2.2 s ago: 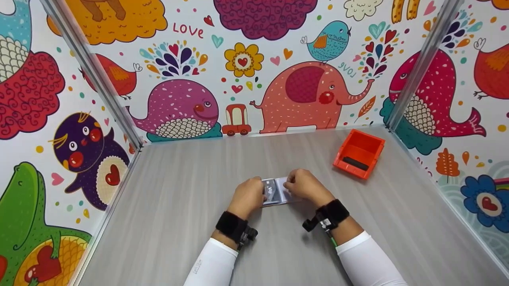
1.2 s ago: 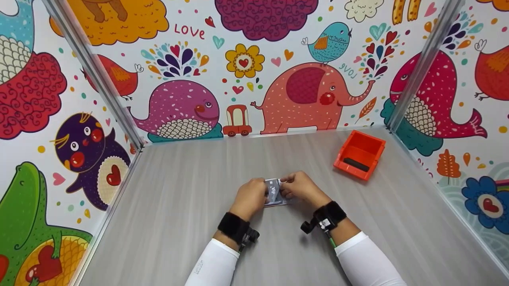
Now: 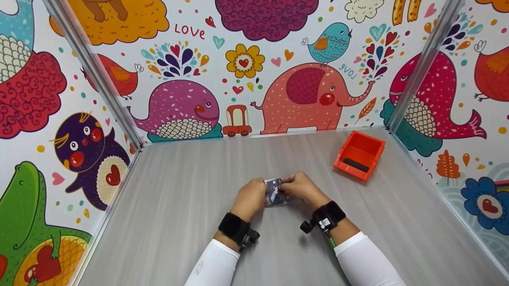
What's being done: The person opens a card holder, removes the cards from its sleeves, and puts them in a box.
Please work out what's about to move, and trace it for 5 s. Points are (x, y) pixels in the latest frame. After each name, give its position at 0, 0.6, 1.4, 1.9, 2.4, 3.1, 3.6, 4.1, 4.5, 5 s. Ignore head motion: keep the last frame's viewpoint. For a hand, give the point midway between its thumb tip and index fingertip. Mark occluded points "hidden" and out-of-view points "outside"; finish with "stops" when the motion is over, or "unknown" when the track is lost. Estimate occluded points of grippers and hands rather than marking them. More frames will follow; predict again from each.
black VIP card: (274, 191) (275, 190) (285, 188) (302, 170) (329, 153) (354, 155) (350, 161) stops
right hand: (279, 189) (276, 191) (287, 189) (304, 172) (332, 154) (357, 157) (354, 166) (352, 170) (348, 171) (344, 171)

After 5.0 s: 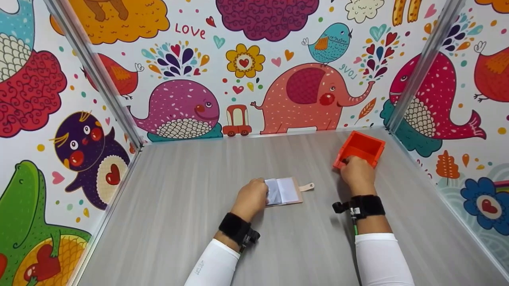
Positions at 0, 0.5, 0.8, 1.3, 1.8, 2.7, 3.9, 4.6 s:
right hand: (343, 171) (327, 163) (303, 172) (285, 188) (288, 192) (287, 193) (276, 191) (278, 196)

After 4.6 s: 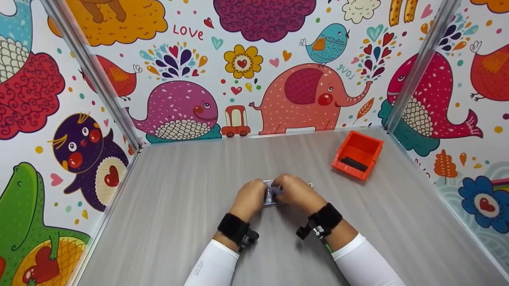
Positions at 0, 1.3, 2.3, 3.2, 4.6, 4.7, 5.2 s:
black VIP card: hidden (270, 192) (270, 192) (271, 190) (274, 188) (275, 188) (288, 176)
right hand: (276, 196) (290, 184) (279, 190) (275, 189) (276, 190) (278, 189) (291, 178)

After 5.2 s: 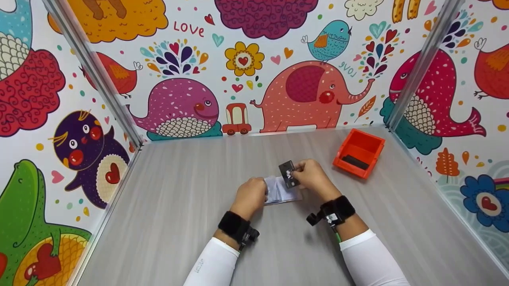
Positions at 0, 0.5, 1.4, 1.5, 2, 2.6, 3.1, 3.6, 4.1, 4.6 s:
black VIP card: (289, 174) (303, 162) (343, 148) (347, 149) (355, 152) (349, 159) (347, 160) hidden hidden hidden
right hand: (292, 176) (307, 165) (347, 153) (351, 154) (358, 158) (355, 164) (351, 170) (343, 166) (315, 167) (291, 182)

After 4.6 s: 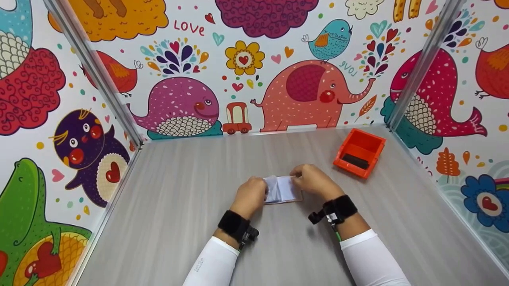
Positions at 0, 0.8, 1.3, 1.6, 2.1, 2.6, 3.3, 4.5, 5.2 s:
right hand: (291, 182) (289, 187) (287, 186) (278, 192) (276, 198) (280, 192) (290, 181) (289, 184) (284, 190)

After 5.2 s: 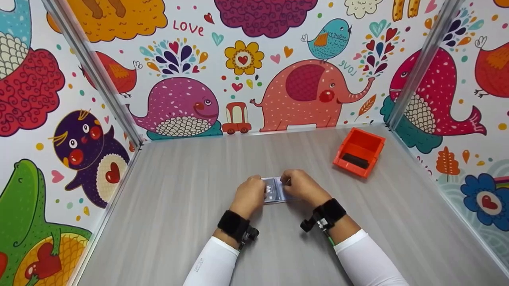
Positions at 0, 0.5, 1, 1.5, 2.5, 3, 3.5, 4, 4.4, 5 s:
black VIP card: (271, 190) (274, 188) (273, 187) (273, 187) (274, 186) (288, 178) (305, 161) (338, 147) (357, 148) (352, 156)
right hand: (284, 189) (284, 189) (280, 186) (276, 187) (276, 189) (289, 181) (308, 165) (342, 150) (362, 152) (357, 161)

